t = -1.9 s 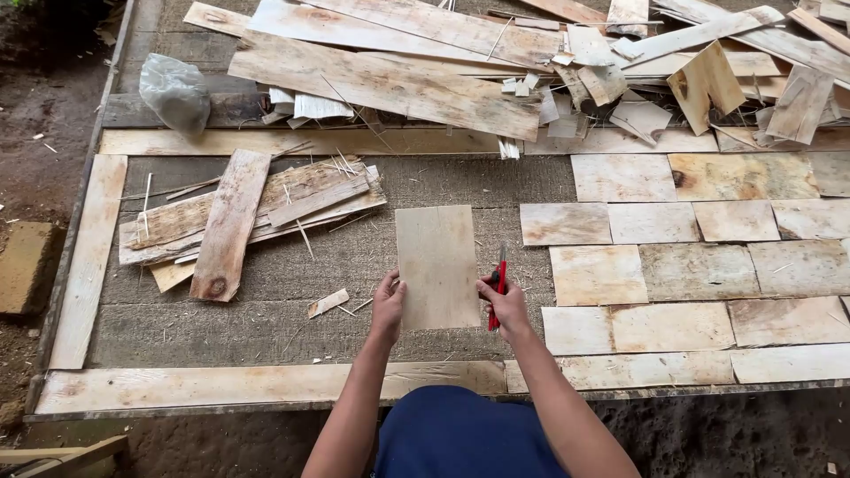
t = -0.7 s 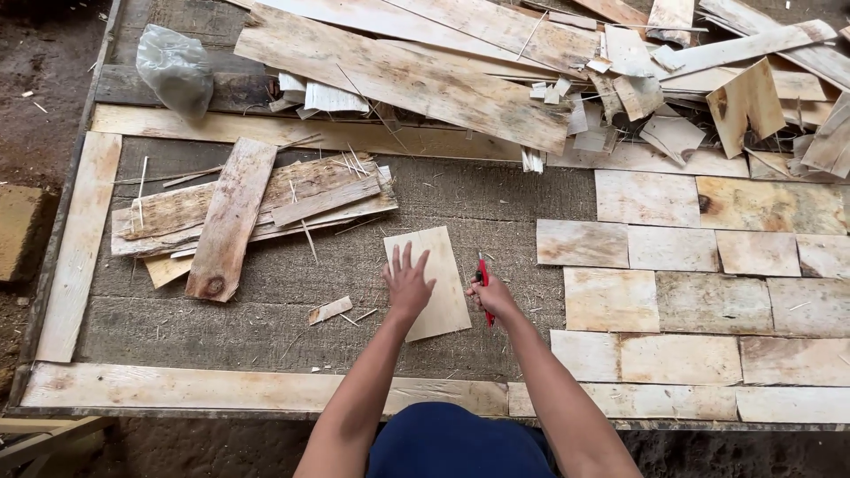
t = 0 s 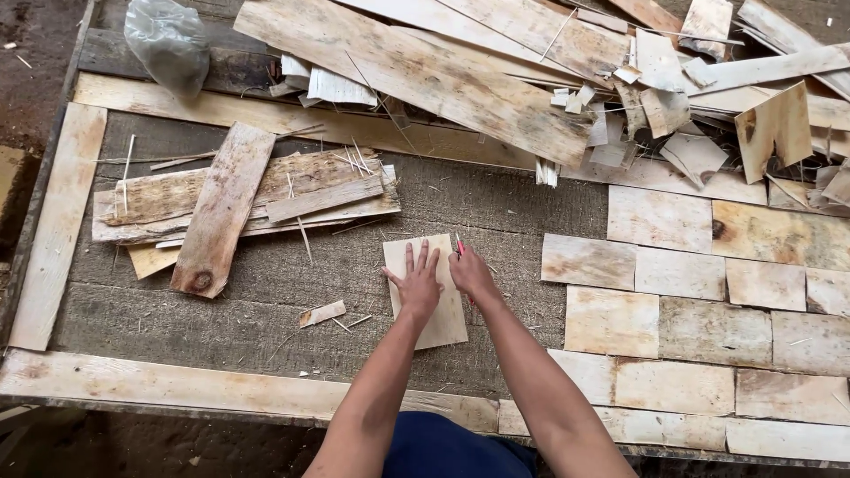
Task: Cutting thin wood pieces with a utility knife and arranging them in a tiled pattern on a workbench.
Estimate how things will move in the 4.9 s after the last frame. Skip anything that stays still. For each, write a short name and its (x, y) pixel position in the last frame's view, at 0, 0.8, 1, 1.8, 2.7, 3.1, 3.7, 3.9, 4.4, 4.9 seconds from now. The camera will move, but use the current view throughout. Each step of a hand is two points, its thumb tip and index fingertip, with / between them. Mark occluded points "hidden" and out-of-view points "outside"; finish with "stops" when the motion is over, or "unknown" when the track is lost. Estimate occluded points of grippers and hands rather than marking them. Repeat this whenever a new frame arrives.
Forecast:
red utility knife: (462, 256) (455, 251) (453, 250) (453, 250) (453, 251) (454, 256) (456, 268) (456, 270) (456, 270) (457, 280)
right hand: (449, 258)/(458, 260) (448, 255)/(457, 257) (444, 256)/(454, 259) (438, 257)/(449, 261) (440, 259)/(449, 264) (438, 266)/(448, 272) (445, 274)/(454, 280) (446, 278)/(455, 284) (443, 278)/(453, 283) (439, 290)/(451, 296)

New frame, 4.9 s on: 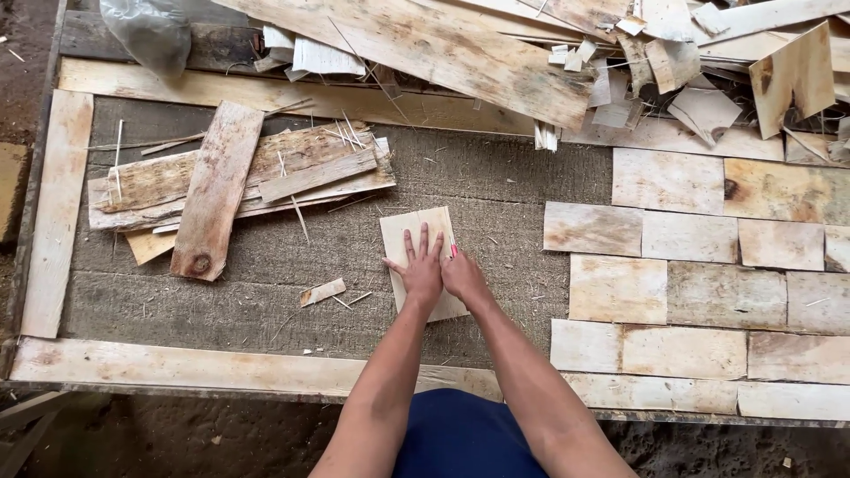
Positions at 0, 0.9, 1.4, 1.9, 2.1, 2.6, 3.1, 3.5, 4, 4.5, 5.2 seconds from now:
red utility knife: (454, 254) (457, 263) (457, 267) (460, 275) (459, 281) (461, 282) (463, 294) (465, 301) (466, 308) (467, 319) (468, 324)
left hand: (445, 261)/(442, 236) (442, 273)/(445, 247) (443, 278)/(445, 251) (439, 286)/(446, 256) (445, 289)/(444, 256) (450, 291)/(448, 265) (449, 299)/(447, 264) stops
right hand: (436, 265)/(449, 271) (442, 270)/(453, 275) (440, 275)/(453, 280) (442, 286)/(453, 290) (447, 291)/(458, 294) (445, 290)/(457, 292) (452, 304)/(463, 304) (451, 314)/(461, 317) (452, 321)/(463, 323) (453, 328)/(462, 332) (455, 334)/(467, 337)

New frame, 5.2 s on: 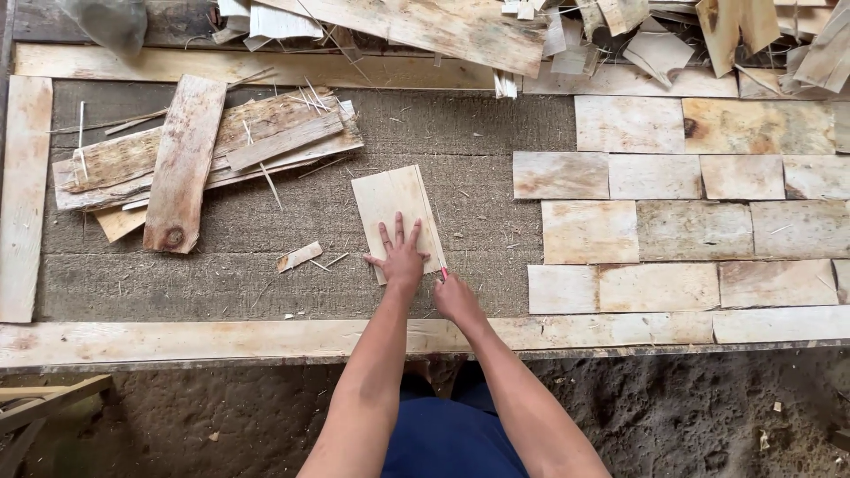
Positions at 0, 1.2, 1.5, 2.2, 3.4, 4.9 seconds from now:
red utility knife: (444, 276) (447, 250) (458, 241) (460, 241) (451, 241) (428, 219)
long narrow wood strip: hidden (431, 218) (436, 193) (294, 105) stops
left hand: (428, 256)/(418, 220) (428, 255)/(415, 219) (426, 251)/(414, 217) (364, 266)/(374, 241) (361, 205)/(363, 206) (414, 239)/(404, 202)
right hand: (432, 285)/(444, 291) (433, 262)/(444, 260) (444, 242)/(446, 245) (442, 253)/(449, 251) (426, 242)/(435, 237) (418, 227)/(432, 232)

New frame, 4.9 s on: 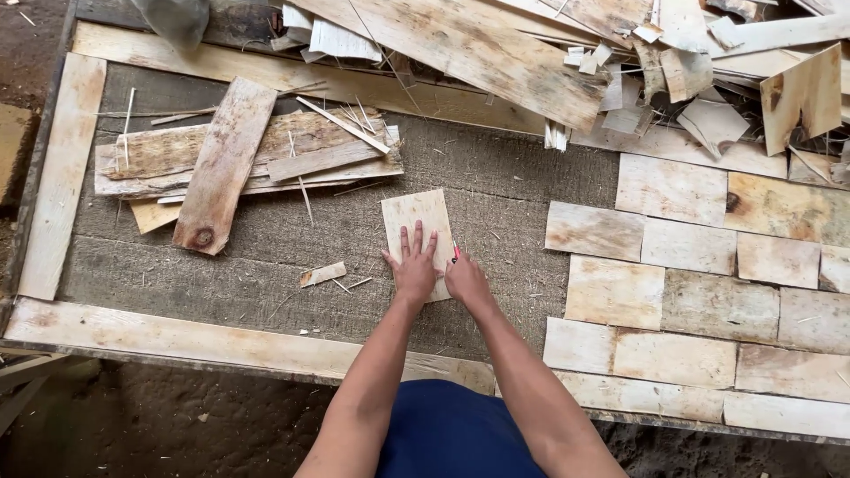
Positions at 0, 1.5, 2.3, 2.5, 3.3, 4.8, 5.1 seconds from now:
red utility knife: (457, 256) (469, 258) (457, 254) (457, 261) (462, 284) (492, 302) (480, 274)
left hand: (439, 274)/(435, 236) (441, 272)/(435, 229) (441, 272)/(435, 229) (440, 271)/(435, 228) (442, 272)/(437, 229) (431, 277)/(393, 250) (425, 277)/(391, 254)
right hand: (446, 265)/(458, 269) (456, 266)/(464, 272) (446, 262)/(458, 265) (447, 274)/(457, 277) (452, 293)/(462, 296) (479, 307)/(479, 310) (462, 283)/(472, 283)

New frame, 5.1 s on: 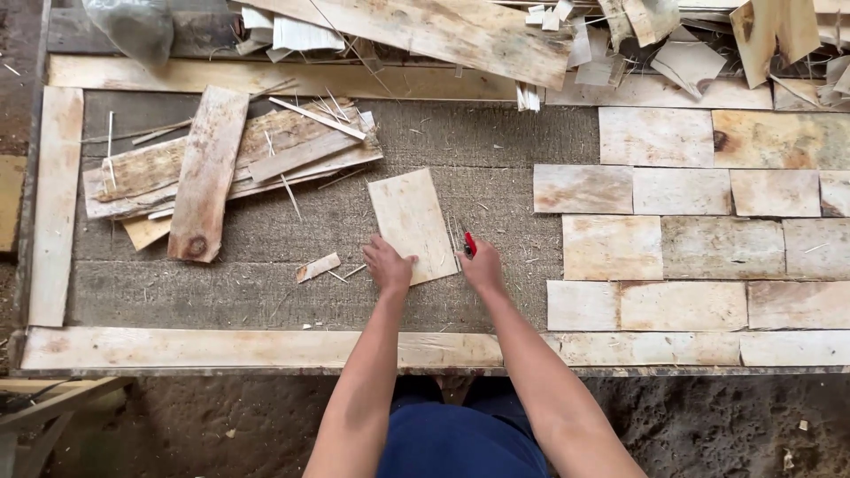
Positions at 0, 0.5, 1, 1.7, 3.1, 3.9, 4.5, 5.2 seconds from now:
pale rectangular wood veneer piece: (413, 227) (317, 225) (406, 230) (527, 232) (552, 197) (547, 128) stops
red utility knife: (470, 247) (445, 273) (475, 274) (602, 262) (630, 217) (615, 142) stops
short thin wood sliver: (453, 243) (370, 262) stops
left hand: (416, 258)/(380, 240) (316, 256)/(306, 255) (414, 260)/(398, 250) (468, 241)/(459, 224) (500, 218)/(487, 192) (503, 150)/(493, 132) (500, 153)/(489, 138) (497, 161)/(487, 144)
right hand: (453, 258)/(463, 257) (439, 281)/(432, 264) (453, 262)/(461, 264) (585, 246)/(586, 244) (610, 207)/(611, 200) (595, 138)/(595, 133) (599, 136)/(597, 131) (602, 135)/(600, 130)

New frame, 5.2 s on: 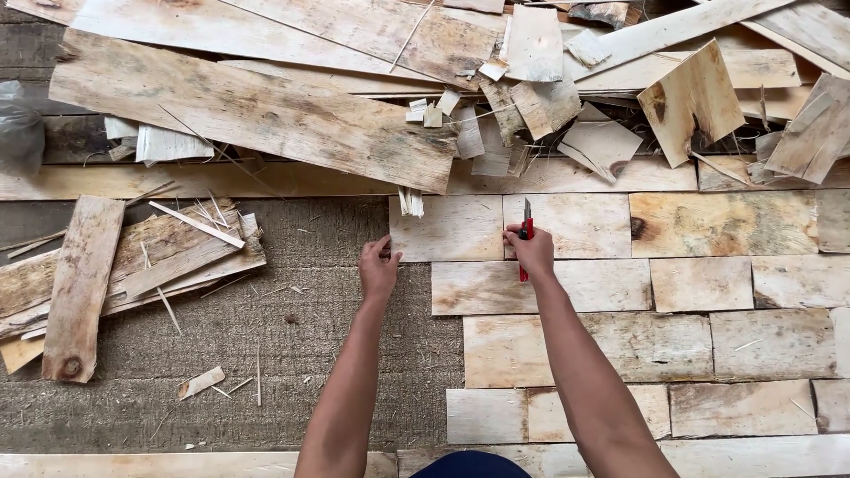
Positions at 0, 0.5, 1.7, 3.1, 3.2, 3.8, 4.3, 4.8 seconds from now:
red utility knife: (526, 238) (526, 238) (525, 285) (429, 431) (430, 432) (432, 442) (378, 437) (359, 393)
left hand: (401, 258)/(391, 240) (401, 258)/(390, 241) (395, 318)/(394, 305) (385, 421)/(378, 388) (388, 422)/(378, 390) (378, 427)/(375, 397) (307, 435)/(310, 412) (194, 422)/(191, 403)
right hand: (506, 236)/(506, 228) (506, 236)/(506, 229) (509, 284)/(512, 283) (441, 455)/(436, 439) (441, 455)/(434, 442) (436, 473)/(438, 466) (367, 451)/(363, 447) (353, 408)/(364, 414)

